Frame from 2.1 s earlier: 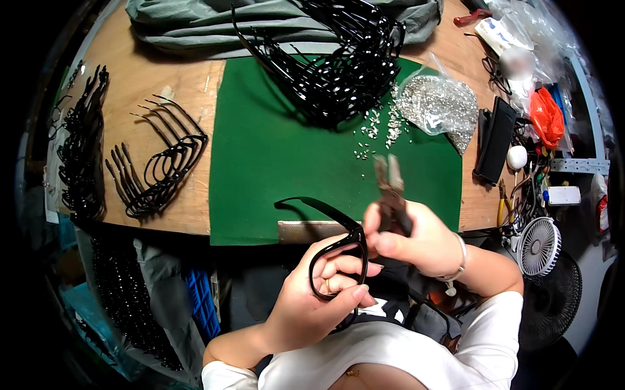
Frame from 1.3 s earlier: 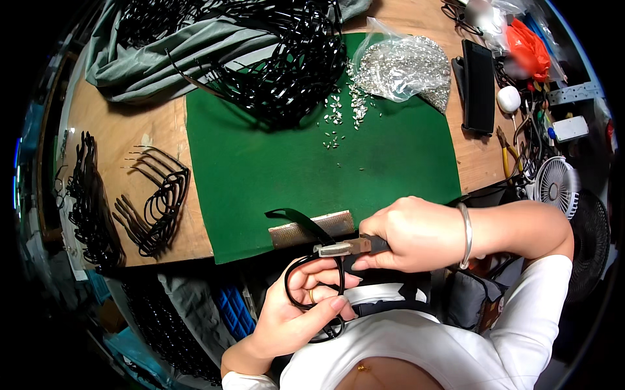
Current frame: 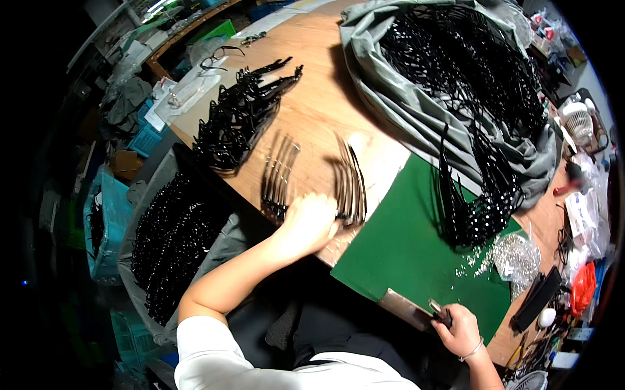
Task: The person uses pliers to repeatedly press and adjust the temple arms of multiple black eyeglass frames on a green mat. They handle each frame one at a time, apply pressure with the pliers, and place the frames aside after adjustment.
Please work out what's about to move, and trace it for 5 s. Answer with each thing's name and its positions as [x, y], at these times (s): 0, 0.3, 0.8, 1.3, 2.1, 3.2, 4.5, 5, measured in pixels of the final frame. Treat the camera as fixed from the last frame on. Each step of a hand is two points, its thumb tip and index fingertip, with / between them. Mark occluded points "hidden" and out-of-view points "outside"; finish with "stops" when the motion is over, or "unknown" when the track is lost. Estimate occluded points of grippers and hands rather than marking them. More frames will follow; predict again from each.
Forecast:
pliers with dark handles: [441, 315] [449, 305] [447, 296] [450, 302] [444, 330] [455, 284] [441, 337] [455, 315]
nested stack of black eyeglass frames: [312, 195] [325, 162] hidden hidden hidden hidden hidden hidden
black eyeglass frame: hidden hidden hidden hidden hidden [436, 264] [456, 271] [452, 267]
left hand: [339, 221]/[326, 212] [311, 182]/[324, 175] [246, 86]/[250, 81] [241, 141]/[246, 129] [484, 156]/[482, 168] [425, 327]/[434, 266] [433, 333]/[442, 265] [437, 325]/[440, 259]
right hand: [435, 323]/[444, 316] [435, 314]/[445, 311] [431, 303]/[440, 303] [439, 312]/[449, 309] [439, 336]/[446, 326] [454, 293]/[459, 289] [437, 349]/[440, 343] [448, 327]/[458, 304]

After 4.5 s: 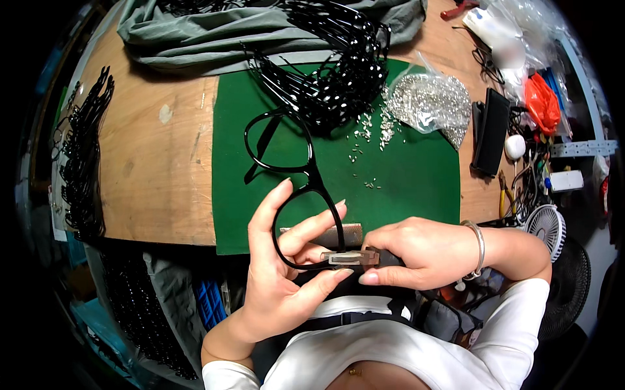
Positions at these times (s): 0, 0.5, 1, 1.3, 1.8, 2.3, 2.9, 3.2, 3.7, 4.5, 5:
pliers with dark handles: [369, 258] [380, 214] [371, 183] [369, 189] [392, 205] [396, 210] [372, 252] [378, 230] [375, 210] [385, 177] [391, 191]
black eyeglass frame: [312, 178] [318, 171] [326, 225] [328, 247] [348, 243] [339, 275] [338, 289] [336, 286] [190, 189] [188, 207] [188, 207]
black eyeglass frame: hidden hidden hidden hidden hidden hidden hidden hidden hidden [218, 106] [314, 181]
left hand: [342, 271]/[283, 185] [346, 253]/[289, 174] [344, 278]/[295, 214] [337, 265]/[341, 261] [367, 260]/[348, 219] [348, 289]/[339, 240] [342, 297]/[344, 258] [339, 294]/[342, 254] [197, 201]/[194, 184] [151, 118]/[205, 87] [360, 260]/[289, 188]
right hand: [367, 282]/[377, 263] [378, 236]/[378, 196] [381, 196]/[381, 184] [378, 197]/[378, 184] [361, 219]/[366, 213] [379, 243]/[376, 233] [369, 269]/[381, 250] [380, 256]/[385, 240] [372, 227]/[376, 214] [391, 189]/[391, 176] [377, 215]/[382, 207]

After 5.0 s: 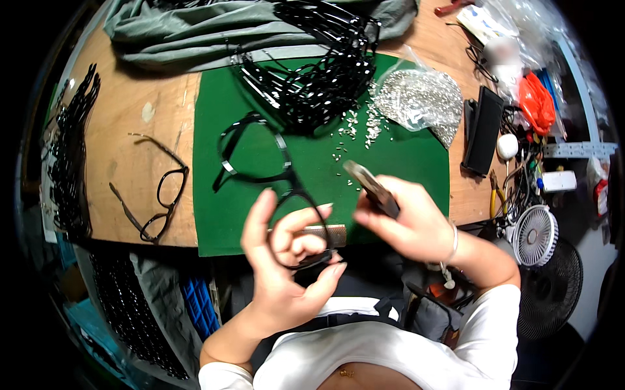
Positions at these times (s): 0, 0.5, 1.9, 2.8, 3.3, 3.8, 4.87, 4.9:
pliers with dark handles: [376, 191] [371, 199] [365, 243] [344, 172] [374, 198] [381, 212] [360, 206] [359, 206]
black eyeglass frame: [292, 182] [307, 175] [293, 173] [318, 257] [329, 248] [322, 284] [319, 292] [317, 293]
left hand: [342, 264]/[266, 190] [346, 253]/[282, 190] [326, 267]/[265, 184] [327, 264]/[330, 264] [351, 261]/[330, 220] [332, 296]/[323, 244] [325, 299]/[326, 248] [324, 299]/[325, 248]
right hand: [361, 217]/[367, 208] [347, 237]/[349, 234] [362, 285]/[356, 258] [356, 184]/[360, 173] [342, 217]/[342, 215] [358, 247]/[356, 241] [360, 228]/[367, 210] [357, 226]/[365, 207]

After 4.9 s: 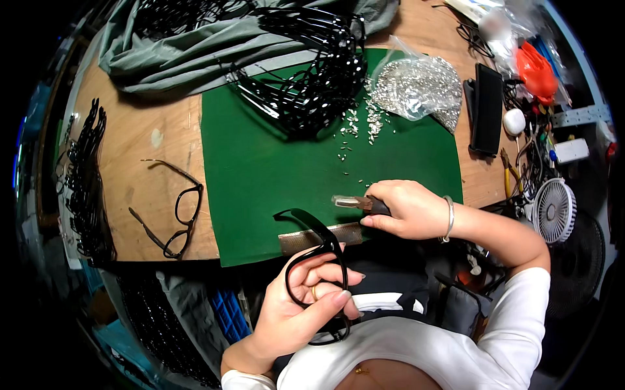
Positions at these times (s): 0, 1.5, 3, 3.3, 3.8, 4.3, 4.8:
pliers with dark handles: [367, 204] [342, 167] [362, 260] [360, 259] [361, 224] [367, 183] [369, 207]
black eyeglass frame: hidden [234, 183] [294, 181] [302, 186] [283, 189] [321, 243] [328, 252]
left hand: [337, 297]/[334, 247] [293, 267]/[204, 200] [338, 275]/[265, 190] [339, 271]/[272, 193] [326, 259]/[268, 193] [332, 305]/[294, 229] [353, 263]/[330, 227]
right hand: [368, 223]/[374, 204] [353, 178]/[355, 166] [365, 289]/[368, 265] [359, 279]/[378, 257] [369, 234]/[366, 189] [379, 193]/[379, 181] [339, 224]/[347, 216]

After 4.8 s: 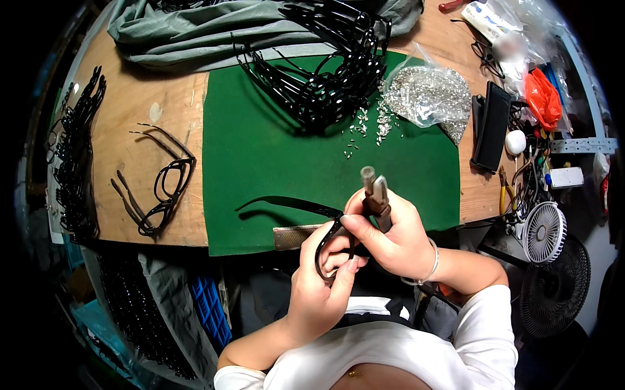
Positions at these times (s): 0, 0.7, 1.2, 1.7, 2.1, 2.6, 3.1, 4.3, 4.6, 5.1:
pliers with dark handles: [377, 207] [368, 186] [372, 196] [370, 264] [365, 261] [384, 218] [368, 218] [360, 166] [382, 177] [379, 189]
black eyeglass frame: [330, 249] [342, 273] [340, 287] [321, 300] [330, 301] [258, 262] [175, 181] hidden hidden hidden
black eyeglass frame: hidden hidden hidden hidden hidden hidden hidden [281, 195] [298, 179] [297, 176]
left hand: [353, 262]/[334, 223] [348, 280]/[341, 227] [351, 300]/[341, 239] [325, 314]/[332, 269] [335, 311]/[339, 266] [271, 277]/[259, 228] [180, 167]/[172, 160] [317, 264]/[247, 201] [343, 259]/[264, 185] [350, 241]/[279, 195]
right hand: [345, 221]/[353, 213] [348, 226]/[351, 224] [356, 243]/[350, 235] [369, 294]/[371, 279] [363, 277]/[383, 258] [375, 246]/[377, 236] [365, 241]/[364, 224] [373, 174]/[377, 167] [377, 195]/[379, 181] [357, 226]/[356, 221]

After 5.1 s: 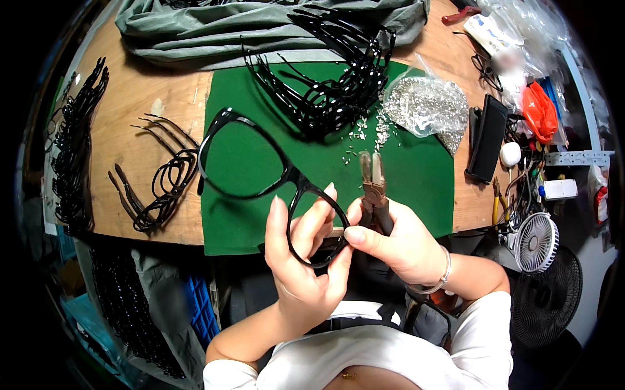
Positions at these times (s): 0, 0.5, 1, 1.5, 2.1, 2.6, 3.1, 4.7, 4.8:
pliers with dark handles: [375, 195] [382, 247] [354, 263] [377, 189] [373, 156] [376, 182] [371, 193] [378, 215] [379, 207]
black eyeglass frame: [296, 179] [299, 173] [314, 179] [287, 192] [316, 257] [329, 252] [337, 281] [210, 163] [192, 156]
left hand: [345, 245]/[278, 198] [332, 275]/[269, 184] [339, 271]/[280, 183] [320, 271]/[266, 198] [320, 262]/[323, 261] [350, 266]/[334, 221] [345, 292]/[337, 236] [210, 160]/[203, 142] [192, 151]/[175, 134]
right hand: [352, 231]/[351, 225] [368, 277]/[365, 265] [352, 284]/[375, 262] [369, 205]/[379, 194] [374, 170]/[376, 161] [347, 214]/[349, 217] [351, 238]/[353, 232] [362, 234]/[370, 224] [365, 226]/[372, 214]

